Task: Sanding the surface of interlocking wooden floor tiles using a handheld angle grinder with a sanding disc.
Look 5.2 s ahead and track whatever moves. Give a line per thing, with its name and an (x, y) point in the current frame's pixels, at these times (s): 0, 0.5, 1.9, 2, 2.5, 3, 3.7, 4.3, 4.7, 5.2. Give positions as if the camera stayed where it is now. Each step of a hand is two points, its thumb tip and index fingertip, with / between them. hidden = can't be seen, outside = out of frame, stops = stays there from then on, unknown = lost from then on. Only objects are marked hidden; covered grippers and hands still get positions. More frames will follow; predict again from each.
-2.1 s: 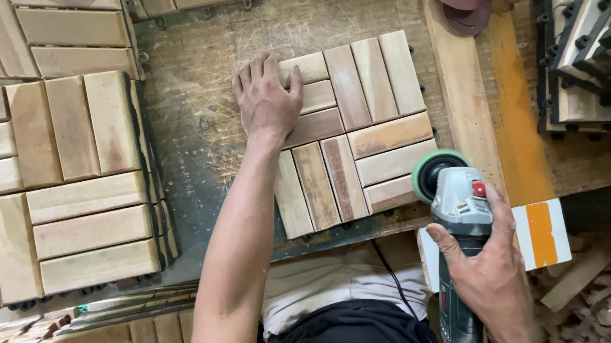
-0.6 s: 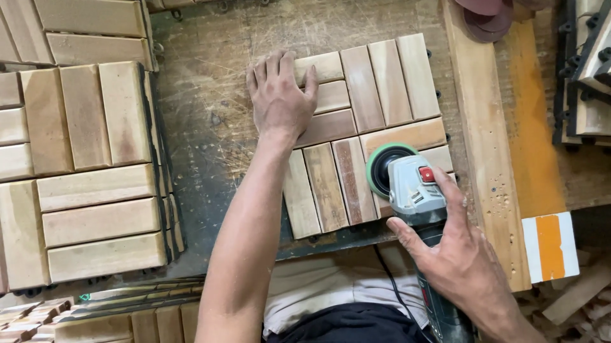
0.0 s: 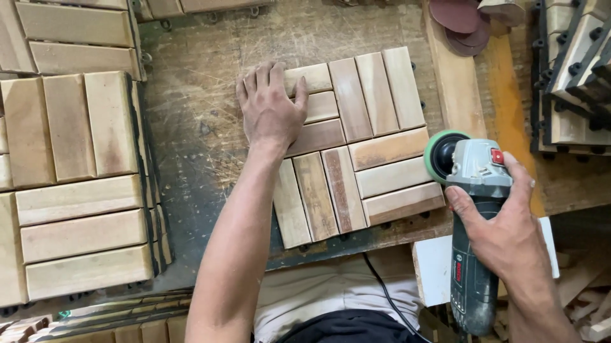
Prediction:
Bosch angle grinder with green sanding pad: (475, 217) (416, 215) (470, 176) (468, 175) (399, 181) (444, 172) (402, 164) (404, 159) (412, 144) (398, 142)
left hand: (302, 81)/(284, 69) (303, 80)/(283, 66) (310, 112)/(289, 77) (310, 112)/(289, 78) (309, 112)/(289, 78) (309, 112)/(289, 80) (307, 110)/(287, 77) (293, 104)/(285, 79) stops
right hand: (454, 192)/(507, 157) (384, 201)/(420, 150) (446, 146)/(499, 114) (444, 144)/(499, 111) (364, 165)/(401, 112) (418, 145)/(465, 107) (373, 144)/(410, 99) (372, 146)/(404, 92) (382, 130)/(412, 74) (363, 129)/(393, 73)

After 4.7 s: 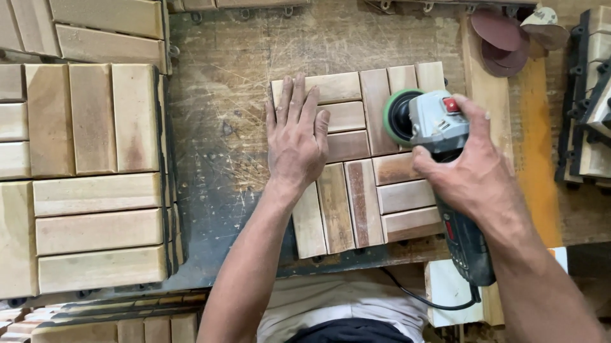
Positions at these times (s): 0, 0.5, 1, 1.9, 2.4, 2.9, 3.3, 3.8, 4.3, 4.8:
Bosch angle grinder with green sanding pad: (450, 171) (435, 167) (425, 111) (446, 190) (466, 128) (461, 134) (494, 181) (492, 103) (504, 156) (500, 183)
left hand: (325, 114)/(317, 88) (327, 114)/(316, 87) (328, 113)/(317, 88) (327, 111)/(318, 86) (329, 112)/(320, 88) (327, 112)/(320, 86) (330, 112)/(320, 86) (328, 112)/(320, 87) (329, 112)/(320, 87) (348, 131)/(323, 87)
right hand: (420, 155)/(456, 98) (399, 150)/(436, 95) (388, 90)/(419, 36) (411, 187)/(436, 124) (432, 110)/(465, 57) (427, 120)/(456, 62) (454, 163)/(497, 114) (458, 74)/(502, 30) (470, 129)/(511, 86) (467, 148)/(506, 110)

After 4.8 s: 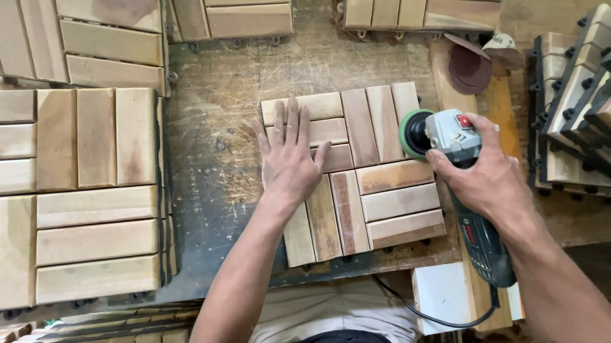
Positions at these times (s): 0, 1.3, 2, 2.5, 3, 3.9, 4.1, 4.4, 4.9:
Bosch angle grinder with green sanding pad: (467, 184) (327, 121) (326, 126) (427, 123) (458, 150) (382, 201) (348, 207) (329, 178) (326, 171)
left hand: (331, 143)/(306, 104) (328, 202)/(308, 172) (331, 200)/(301, 164) (339, 198)/(301, 155) (337, 197)/(299, 154) (305, 201)/(256, 143) (308, 233)/(245, 173) (311, 245)/(250, 188) (313, 243)/(249, 188)
right hand: (434, 153)/(468, 120) (280, 96)/(308, 53) (277, 102)/(303, 59) (392, 86)/(424, 53) (429, 105)/(467, 81) (342, 179)/(369, 131) (307, 195)/(327, 141) (286, 163)/(305, 113) (282, 157)/(301, 106)

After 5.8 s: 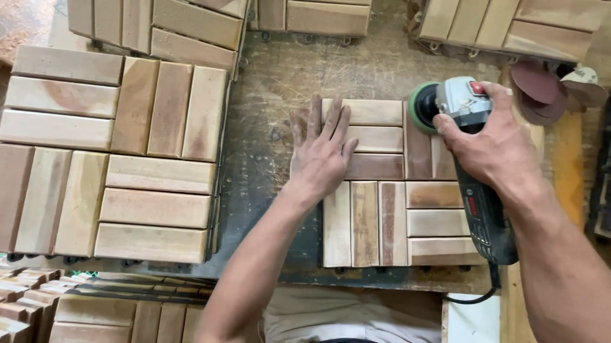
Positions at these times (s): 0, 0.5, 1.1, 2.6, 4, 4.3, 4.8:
Bosch angle grinder with green sanding pad: (473, 156) (513, 169) (416, 237) (397, 208) (438, 244) (422, 236) (438, 261)
left hand: (358, 142)/(349, 106) (379, 95)/(366, 101) (370, 94)/(365, 97) (350, 80)/(362, 93) (358, 86)/(346, 105) (360, 87)/(352, 103) (363, 92)/(365, 96)
right hand: (441, 117)/(480, 88) (491, 126)/(539, 108) (382, 223)/(417, 171) (361, 207)/(405, 159) (402, 240)/(447, 200) (386, 236)/(432, 187) (402, 256)/(449, 218)

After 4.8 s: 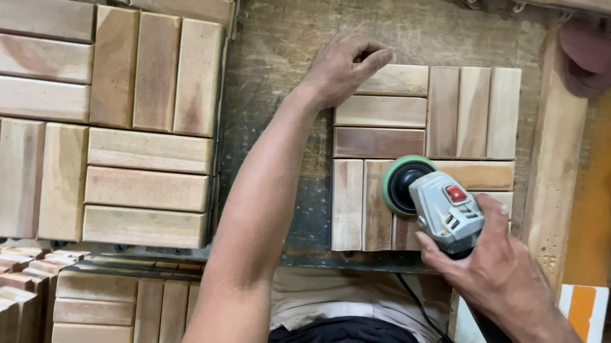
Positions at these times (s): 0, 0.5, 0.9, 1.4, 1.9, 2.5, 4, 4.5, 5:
Bosch angle grinder with green sanding pad: (462, 250) (487, 239) (477, 298) (557, 319) (534, 284) (531, 246) (553, 198) (555, 153) (539, 123)
left hand: (388, 54)/(388, 59) (403, 72)/(384, 65) (436, 98)/(416, 61) (435, 98)/(419, 61) (434, 95)/(421, 59) (419, 86)/(417, 62) (408, 93)/(395, 57) (409, 95)/(396, 56) (407, 99)/(395, 55)
right hand: (422, 243)/(476, 202) (446, 223)/(507, 186) (441, 293)/(494, 252) (507, 295)/(566, 273) (504, 254)/(560, 236) (503, 208)/(560, 189) (535, 144)/(596, 140) (536, 94)/(597, 93) (515, 62)/(584, 60)

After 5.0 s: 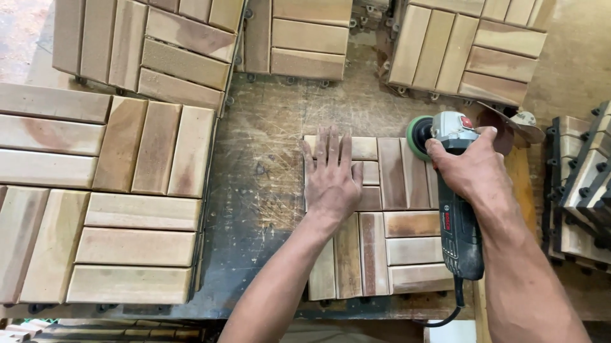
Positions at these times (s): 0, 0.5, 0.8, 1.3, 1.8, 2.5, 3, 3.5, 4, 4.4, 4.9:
Bosch angle grinder with green sanding pad: (457, 183) (426, 179) (398, 177) (357, 176) (403, 179) (472, 196) (493, 255) (445, 255) (437, 200) (443, 187) (471, 257)
left hand: (363, 164)/(350, 132) (368, 225)/(336, 182) (357, 228)/(340, 196) (347, 226)/(338, 204) (354, 206)/(336, 173) (372, 178)/(347, 136) (372, 179)/(348, 138) (359, 178)/(346, 145) (357, 174)/(338, 145) (357, 168)/(340, 138) (357, 169)/(340, 137)
right hand: (431, 141)/(478, 139) (395, 138)/(445, 128) (365, 139)/(423, 114) (318, 144)/(370, 114) (372, 145)/(414, 124) (448, 154)/(498, 146) (467, 208)/(512, 206) (414, 220)/(455, 199) (404, 174)/(447, 150) (410, 155)/(452, 140) (437, 229)/(479, 201)

